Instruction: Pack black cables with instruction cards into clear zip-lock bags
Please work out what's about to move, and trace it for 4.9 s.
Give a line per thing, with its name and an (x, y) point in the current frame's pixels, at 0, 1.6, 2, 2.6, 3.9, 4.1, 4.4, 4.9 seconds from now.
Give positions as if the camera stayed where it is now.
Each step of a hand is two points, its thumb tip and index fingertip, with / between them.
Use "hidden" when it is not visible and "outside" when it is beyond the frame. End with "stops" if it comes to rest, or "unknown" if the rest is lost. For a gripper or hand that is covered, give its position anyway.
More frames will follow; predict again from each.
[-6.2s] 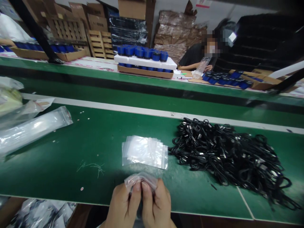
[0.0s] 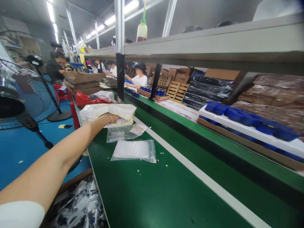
thick stack of white instruction cards: hidden hidden (115, 130) (161, 196) (175, 189) (172, 185) (175, 182) (175, 182)

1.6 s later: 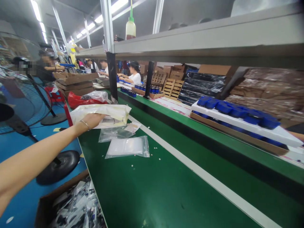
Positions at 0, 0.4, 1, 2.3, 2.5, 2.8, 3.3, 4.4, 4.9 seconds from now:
thick stack of white instruction cards: hidden (108, 130) (154, 188) (168, 181) (166, 177) (168, 174) stops

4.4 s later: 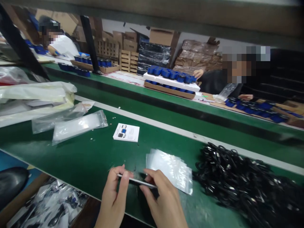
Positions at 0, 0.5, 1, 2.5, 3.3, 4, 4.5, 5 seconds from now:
thin bunch of white instruction cards: (136, 181) (139, 181) (145, 186) (155, 200) (161, 209) (160, 208) (164, 206) (165, 202)
left hand: (126, 171)/(127, 172) (131, 170)/(133, 173) (133, 166)/(129, 158) (168, 202)/(166, 180) (167, 198)/(169, 192) (161, 190)/(160, 188) (174, 205)/(169, 180) (163, 183)/(164, 185)
right hand: (146, 185)/(142, 175) (151, 193)/(154, 173) (160, 200)/(151, 189) (165, 202)/(160, 212) (176, 221)/(179, 200) (174, 217)/(169, 219) (174, 194)/(168, 222) (169, 204)/outside

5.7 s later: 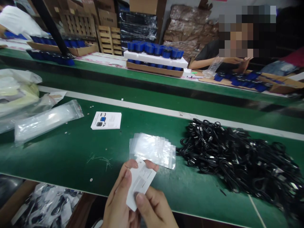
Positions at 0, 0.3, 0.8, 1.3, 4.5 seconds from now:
thin bunch of white instruction cards: (140, 183) (140, 181) (150, 175) (149, 183) (160, 122)
left hand: (132, 167)/(135, 167) (130, 166)/(134, 165) (153, 194)/(154, 179) (149, 187)/(145, 212) (107, 129)/(106, 123)
right hand: (137, 190)/(127, 214) (133, 192)/(123, 202) (150, 180)/(144, 189) (155, 190)/(150, 207) (137, 171)/(149, 201)

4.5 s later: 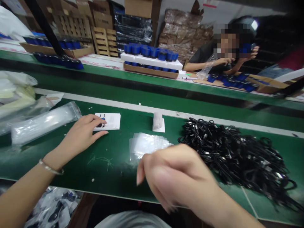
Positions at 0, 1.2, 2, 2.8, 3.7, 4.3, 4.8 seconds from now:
thin bunch of white instruction cards: hidden hidden (105, 116) (105, 133) (123, 175) (125, 178) (127, 185)
left hand: (107, 130)/(105, 124) (102, 131)/(107, 123) (100, 120)/(105, 119) (95, 130)/(83, 111) (110, 166)/(115, 167) (112, 165)/(118, 170) (109, 159)/(119, 150)
right hand: (141, 165)/(152, 191) (112, 127)/(114, 125) (111, 116)/(113, 112) (108, 130)/(108, 127) (134, 180)/(137, 163) (132, 180)/(128, 174) (132, 190)/(120, 188)

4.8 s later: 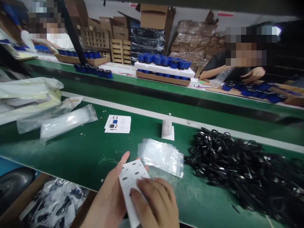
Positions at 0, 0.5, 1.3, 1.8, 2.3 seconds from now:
thin bunch of white instruction cards: (135, 190) (139, 202) (144, 195) (146, 191) (147, 200)
left hand: (120, 161)/(128, 154) (138, 160)/(150, 166) (155, 213)/(156, 186) (149, 189)/(155, 187) (149, 192)/(154, 191)

